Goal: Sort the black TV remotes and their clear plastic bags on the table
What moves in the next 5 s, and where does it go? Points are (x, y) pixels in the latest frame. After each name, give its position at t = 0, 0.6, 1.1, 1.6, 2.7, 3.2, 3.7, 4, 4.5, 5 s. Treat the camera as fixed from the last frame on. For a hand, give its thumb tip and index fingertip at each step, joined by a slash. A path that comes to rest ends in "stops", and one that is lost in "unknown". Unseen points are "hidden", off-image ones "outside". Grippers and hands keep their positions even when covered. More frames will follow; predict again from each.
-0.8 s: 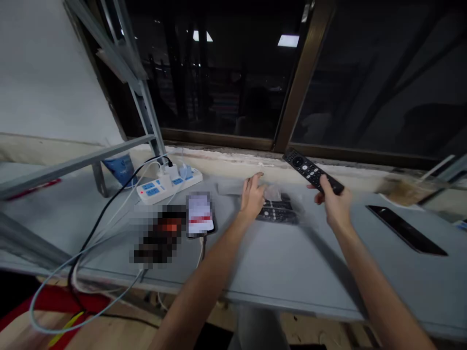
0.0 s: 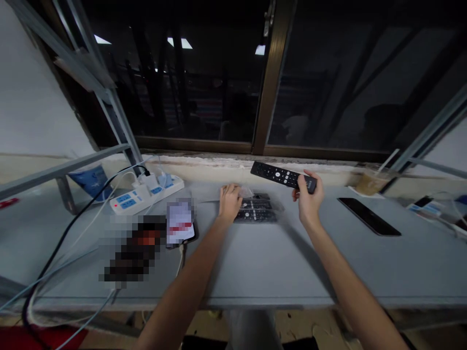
black TV remote: (283, 177) (286, 187) (274, 191) (251, 198) (247, 201) (255, 228) (254, 229) (255, 225) (255, 214) (252, 214)
black TV remote: (255, 216) (255, 216) (255, 216) (255, 216) (255, 216) (255, 216) (255, 216) (255, 212) (254, 203) (251, 203)
black remote in clear bag: (255, 204) (255, 204) (255, 204) (255, 204) (255, 204) (255, 204) (255, 204) (253, 202) (252, 194) (248, 194)
clear plastic bag: (222, 193) (223, 193) (225, 194) (231, 201) (251, 201) (261, 228) (260, 230) (260, 226) (258, 215) (255, 215)
clear plastic bag: (260, 216) (260, 216) (260, 216) (260, 216) (260, 216) (260, 216) (260, 216) (258, 212) (257, 203) (254, 203)
left hand: (239, 195)/(243, 193) (243, 196)/(248, 186) (255, 203)/(255, 192) (263, 200)/(263, 187) (270, 210)/(271, 191) (285, 239)/(288, 220) (286, 237)/(290, 230) (273, 223)/(257, 202) (256, 200)/(253, 191) (246, 199)/(239, 187)
right hand: (303, 178)/(304, 172) (303, 179)/(303, 175) (288, 183)/(287, 182) (266, 193)/(264, 189) (278, 203)/(270, 193) (309, 185)/(303, 179) (282, 196)/(278, 193) (274, 199)/(267, 193) (261, 201)/(258, 194) (261, 201)/(259, 192)

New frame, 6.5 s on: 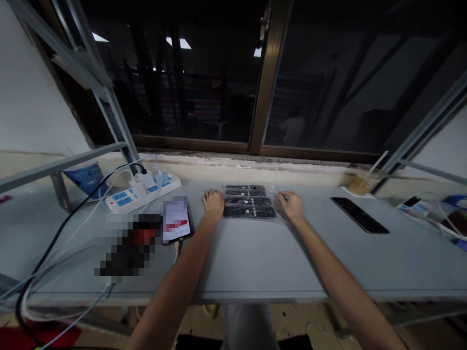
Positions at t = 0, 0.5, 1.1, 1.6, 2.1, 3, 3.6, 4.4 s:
black TV remote: (249, 211) (249, 211) (246, 207) (231, 203) (224, 203) (222, 202) (236, 206) (239, 207)
black TV remote: (247, 201) (250, 201) (245, 197) (225, 196) (219, 195) stops
black remote in clear bag: (245, 193) (245, 193) (243, 189) (221, 190) (214, 191) (211, 187) stops
black remote in clear bag: (244, 187) (244, 187) (244, 187) (218, 184) (210, 185) stops
clear plastic bag: (252, 212) (252, 212) (252, 208) (235, 203) (229, 202) (228, 201) (241, 206) (244, 206)
clear plastic bag: (251, 201) (254, 202) (250, 197) (229, 195) (223, 194) stops
left hand: (219, 194)/(220, 195) (244, 190)/(243, 193) (266, 217)/(255, 190) (251, 208)/(232, 187) (245, 201)/(235, 187) (242, 198)/(228, 185) (257, 210)/(256, 200) (262, 211)/(255, 200)
right hand: (280, 195)/(279, 194) (277, 193)/(279, 196) (280, 189)/(280, 194) (280, 193)/(279, 198) (269, 200)/(266, 199) (266, 204)/(261, 201) (270, 202)/(267, 203) (271, 203)/(265, 204)

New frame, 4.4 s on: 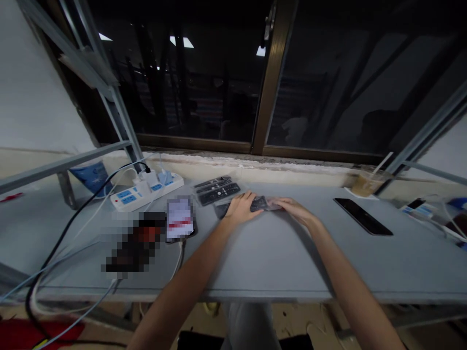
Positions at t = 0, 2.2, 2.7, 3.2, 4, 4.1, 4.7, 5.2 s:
black TV remote: (242, 207) (293, 191) (284, 192) (286, 192) (291, 191) stops
black TV remote: (220, 194) (220, 194) (217, 195) (222, 195) (245, 193) stops
clear plastic bag: (223, 193) (223, 193) (220, 194) (225, 194) (249, 193) stops
left hand: (264, 211)/(258, 200) (262, 212)/(257, 210) (239, 195)/(234, 187) (237, 199)/(235, 188) (252, 200)/(251, 187) (253, 200)/(253, 188) (253, 199)/(254, 187) (254, 200)/(258, 188)
right hand: (274, 203)/(268, 204) (312, 191)/(312, 191) (289, 197)/(296, 192) (292, 196)/(299, 190) (279, 190)/(276, 191) (284, 189)/(279, 189) (281, 191)/(272, 196) (271, 195)/(268, 195)

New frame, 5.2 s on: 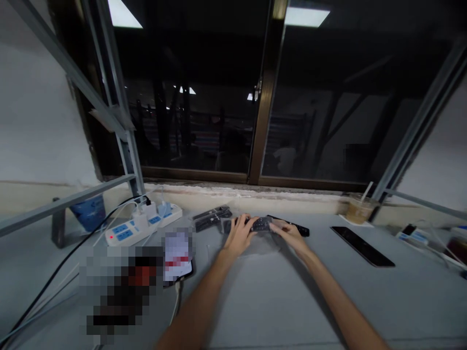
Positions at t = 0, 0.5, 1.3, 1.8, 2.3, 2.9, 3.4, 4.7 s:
black TV remote: (248, 225) (262, 221) (279, 216) (299, 221) (293, 223) (285, 224) (285, 224) (288, 227)
black remote in clear bag: (213, 221) (213, 221) (213, 221) (213, 221) (213, 221) (213, 221) (213, 221) (226, 226)
clear plastic bag: (250, 225) (256, 222) (252, 223) (248, 229) (243, 239) (241, 243) (244, 237) (244, 239)
left hand: (255, 232)/(258, 219) (254, 230)/(257, 214) (253, 229)/(249, 218) (246, 221)/(241, 227) (268, 252)/(264, 237) (268, 254)/(261, 246) (255, 228)/(252, 224) (232, 229)/(230, 218)
right hand: (271, 226)/(269, 226) (285, 218)/(279, 216) (304, 212)/(298, 210) (319, 218)/(320, 216) unknown

